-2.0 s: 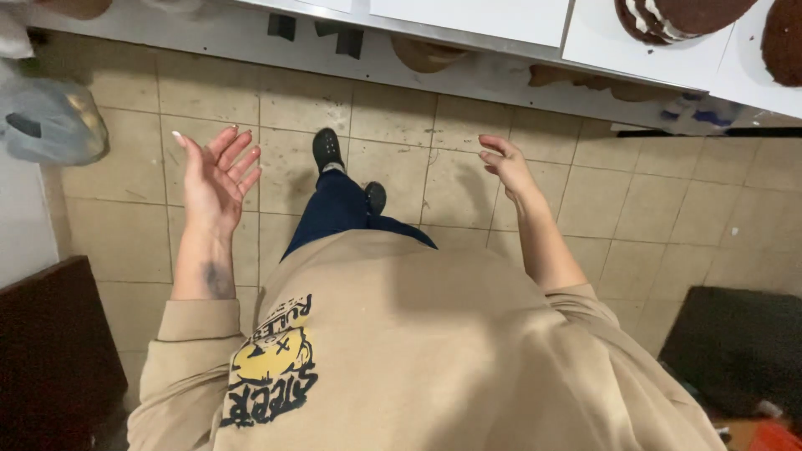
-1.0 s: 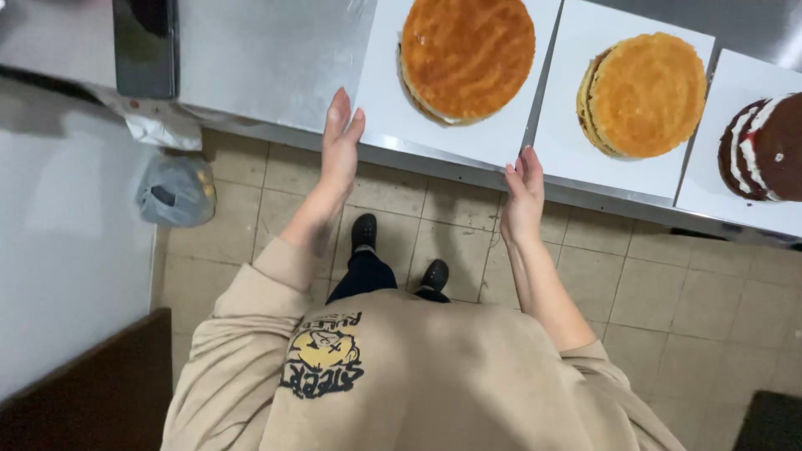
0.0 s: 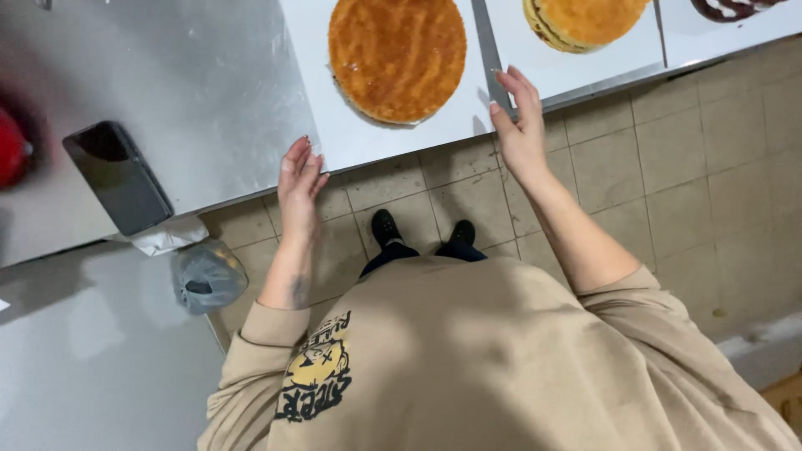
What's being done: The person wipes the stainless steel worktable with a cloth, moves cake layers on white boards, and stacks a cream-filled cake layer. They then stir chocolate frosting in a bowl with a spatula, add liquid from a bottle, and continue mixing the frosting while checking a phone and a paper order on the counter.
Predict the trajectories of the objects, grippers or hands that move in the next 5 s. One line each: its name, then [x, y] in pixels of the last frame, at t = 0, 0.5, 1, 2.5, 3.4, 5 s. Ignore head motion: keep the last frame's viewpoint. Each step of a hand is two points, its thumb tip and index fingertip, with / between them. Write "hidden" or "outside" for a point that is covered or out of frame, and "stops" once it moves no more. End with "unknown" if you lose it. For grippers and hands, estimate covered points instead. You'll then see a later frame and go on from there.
large golden cream-filled cake on white board: [396, 53] [382, 66] [398, 60] [403, 53] [392, 61] [401, 137]
left hand: [308, 158]/[302, 141] [325, 194]/[327, 186] [341, 95]/[336, 66] [426, 106]/[420, 57] [301, 191]/[293, 176] [357, 202]/[366, 183]
right hand: [493, 109]/[502, 77] [373, 94]/[342, 44] [480, 93]/[476, 67] [468, 182]/[468, 128] [508, 147]/[513, 123] [481, 212]/[461, 192]

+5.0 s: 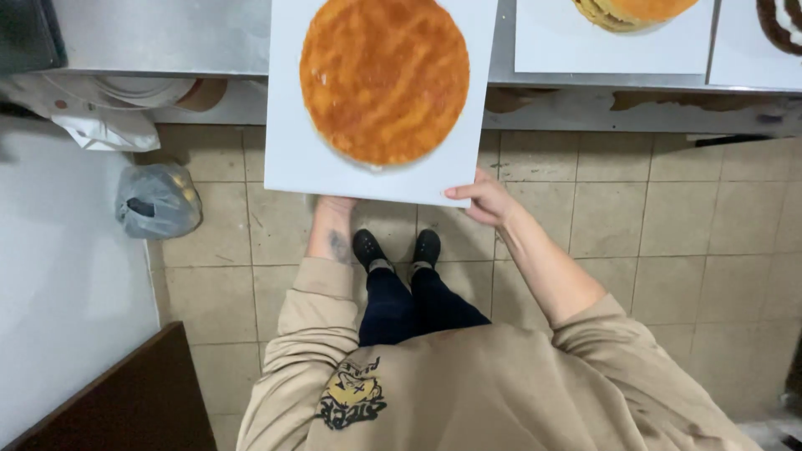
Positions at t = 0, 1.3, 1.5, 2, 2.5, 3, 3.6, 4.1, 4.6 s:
large golden cream-filled cake on white board: [383, 80] [241, 290] [231, 285] [240, 279] [202, 318] [151, 348] [144, 319] [148, 346] [175, 333]
cross-shaped metal cake turntable: hidden [390, 88] [390, 88] [410, 92] [422, 172] [538, 243] [684, 215] [624, 122] [718, 101]
left hand: [314, 144]/[334, 129] [242, 185]/[262, 169] [247, 191]/[265, 176] [242, 199]/[262, 183] [278, 213]/[300, 198] [325, 258]/[347, 237] [329, 259]/[353, 237] [359, 263]/[383, 244] [348, 291]/[370, 271]
right hand: [449, 192]/[435, 166] [419, 89]/[437, 73] [409, 83]/[415, 78] [402, 81]/[400, 74] [427, 196]/[425, 189] [546, 307]/[535, 282] [730, 387]/[687, 322] [656, 269]/[626, 212] [715, 237]/[710, 186]

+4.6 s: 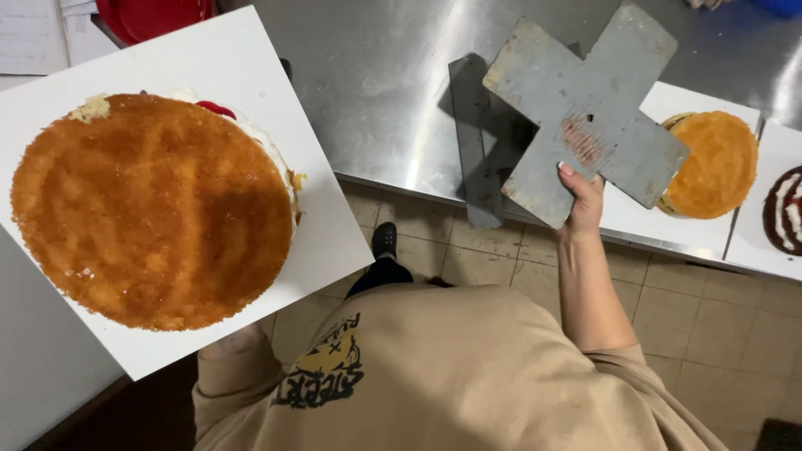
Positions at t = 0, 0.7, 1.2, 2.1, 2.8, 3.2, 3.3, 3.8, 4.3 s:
large golden cream-filled cake on white board: [154, 210] [105, 204] [137, 221] [275, 110] [345, 80] [334, 83] [335, 98] [347, 86] [347, 86]
cross-shaped metal cake turntable: [586, 121] [596, 142] stops
black smartphone: [284, 69] [284, 69] [396, 93] [453, 100] [434, 107] [455, 96] [452, 97] [248, 76] [46, 115]
left hand: [310, 219]/[331, 209] [284, 237]/[306, 232] [293, 238]/[316, 233] [265, 187]/[289, 189] [303, 138]/[324, 144] [298, 161]/[325, 172] [296, 164]/[329, 183] [203, 142]/[263, 157] outside/[79, 54]
right hand: [564, 168]/[565, 142] [419, 239]/[405, 222] [406, 147]/[380, 161] [475, 191]/[455, 202] [463, 194]/[446, 175] [473, 191]/[450, 192] [472, 189]/[451, 177] [324, 163]/[309, 165] [178, 156]/[172, 111]

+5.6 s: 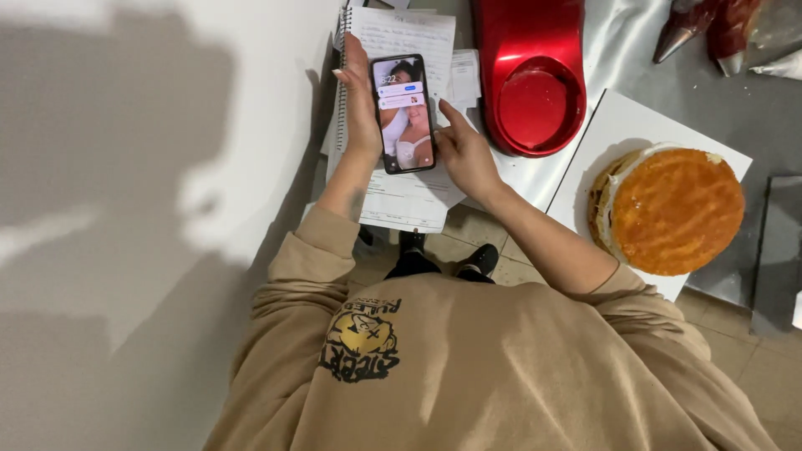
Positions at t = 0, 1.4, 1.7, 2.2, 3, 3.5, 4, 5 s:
left hand: [335, 76]/[350, 35] [264, 450]/[371, 450] [186, 441]/[314, 393] [181, 334]/[277, 225] [168, 328]/[265, 221] [158, 329]/[253, 217] [163, 327]/[259, 219] [214, 351]/[371, 282]
right hand: [437, 138]/[441, 103] [410, 200]/[421, 140] [404, 163]/[424, 97] [391, 181]/[411, 105] [428, 209]/[446, 145] [429, 215]/[429, 178] [420, 184]/[434, 129] [455, 206]/[472, 159]

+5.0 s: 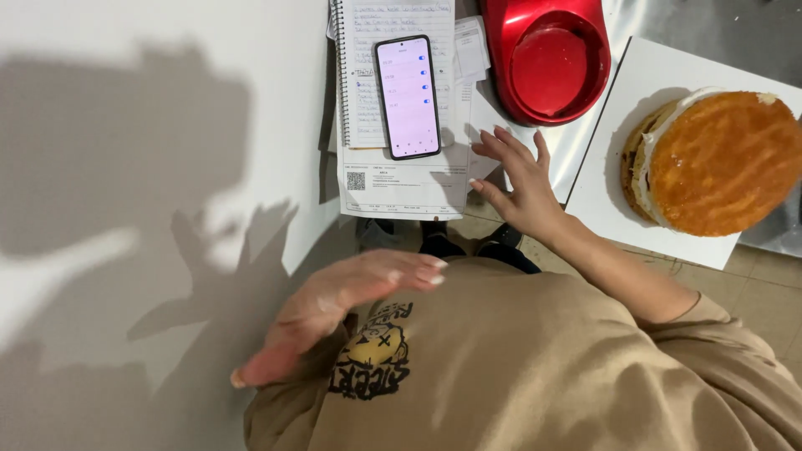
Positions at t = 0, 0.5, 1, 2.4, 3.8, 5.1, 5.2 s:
left hand: [237, 373]/[390, 285] outside outside outside outside outside outside
right hand: [473, 185]/[485, 132] [502, 204]/[509, 163] [519, 218]/[521, 189] [535, 228]/[535, 198] outside outside outside

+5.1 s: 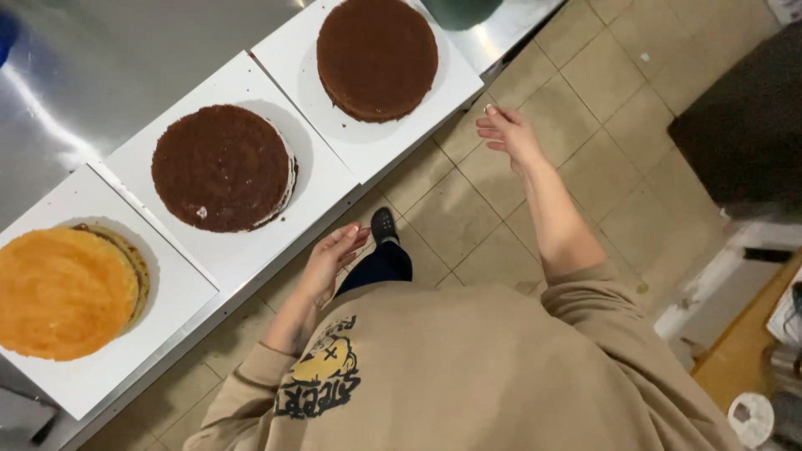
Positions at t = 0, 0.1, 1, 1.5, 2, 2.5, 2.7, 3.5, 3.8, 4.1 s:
plain chocolate cake on white board: [376, 58] [376, 58] [426, 94] [345, 96] outside outside outside hidden hidden hidden
left hand: [351, 233]/[361, 227] [360, 212]/[368, 207] [405, 196]/[381, 176] [376, 291]/[321, 260] outside outside outside [388, 119]/[401, 120] outside outside
right hand: [489, 113]/[483, 115] [484, 82]/[478, 91] [513, 116]/[487, 106] [487, 91]/[440, 72] [108, 378]/[56, 366] outside [63, 414]/[77, 395] outside outside outside

